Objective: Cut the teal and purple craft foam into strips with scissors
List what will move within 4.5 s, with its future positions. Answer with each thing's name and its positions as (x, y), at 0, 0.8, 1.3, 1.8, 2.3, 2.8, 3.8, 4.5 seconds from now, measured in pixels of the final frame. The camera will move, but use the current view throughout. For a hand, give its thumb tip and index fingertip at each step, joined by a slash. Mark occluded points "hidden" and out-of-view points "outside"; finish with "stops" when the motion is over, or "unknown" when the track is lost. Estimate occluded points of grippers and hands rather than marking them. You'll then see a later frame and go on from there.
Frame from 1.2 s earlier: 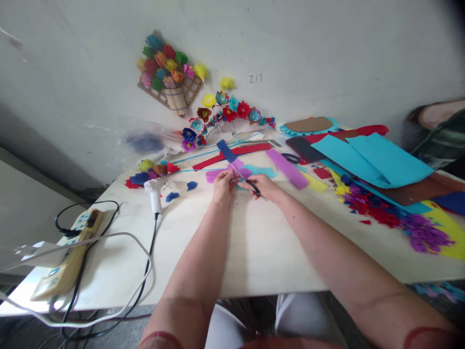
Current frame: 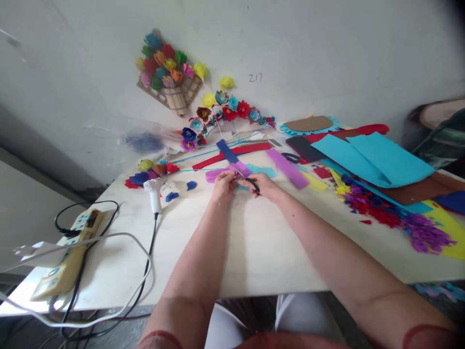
black-handled scissors: (247, 179) (247, 176) (257, 166) (271, 160) (284, 154) (259, 167) (252, 169) (258, 168)
long purple foam strip: (214, 175) (214, 175) (214, 175) (214, 175) (212, 172) (211, 175) (215, 168) (221, 165)
small purple foam piece: (239, 170) (235, 172) (244, 176) stops
left hand: (236, 171)/(233, 174) (233, 171)/(231, 173) (247, 174)/(243, 178) (240, 168)/(238, 176) (226, 173)/(226, 172) (229, 182)/(228, 176) (228, 178)/(232, 170) (235, 177)/(238, 164)
right hand: (239, 185)/(245, 186) (242, 177)/(246, 185) (245, 174)/(252, 169) unknown

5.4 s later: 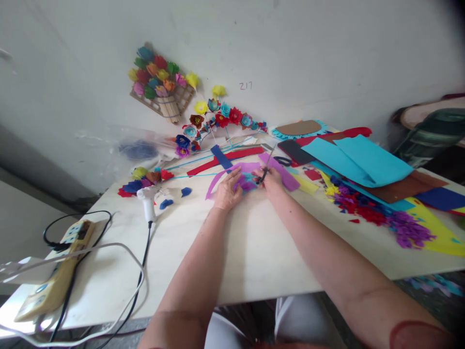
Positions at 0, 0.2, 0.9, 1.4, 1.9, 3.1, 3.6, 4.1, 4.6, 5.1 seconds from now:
black-handled scissors: (265, 169) (266, 169) (258, 167) (252, 169) (251, 174) (243, 181) (240, 184) stops
long purple foam strip: (232, 169) (233, 169) (226, 178) (219, 178) (212, 177) (207, 177) (207, 177) stops
left hand: (238, 187)/(245, 174) (241, 186)/(246, 177) (234, 170)/(242, 181) (235, 177)/(232, 179) (226, 172)/(226, 175) (216, 173)/(215, 173) (217, 174)/(214, 175) (221, 174)/(219, 175) stops
right hand: (255, 170)/(262, 168) (256, 170)/(263, 167) (248, 171)/(254, 166) (241, 176)/(248, 171) (240, 176)/(248, 174) (237, 181)/(244, 188) (232, 186)/(240, 192) (229, 189)/(238, 192) stops

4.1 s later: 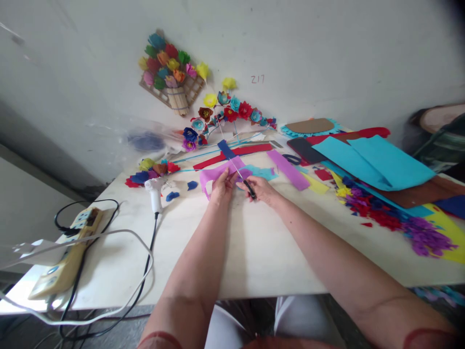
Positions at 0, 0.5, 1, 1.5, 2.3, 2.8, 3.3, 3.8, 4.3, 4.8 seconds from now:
right hand: (236, 185)/(245, 189) (235, 184)/(245, 188) (235, 185)/(244, 188) (235, 183)/(244, 188) (235, 185)/(244, 188) (234, 188)/(242, 187) (235, 186)/(245, 187) (238, 179)/(246, 186) stops

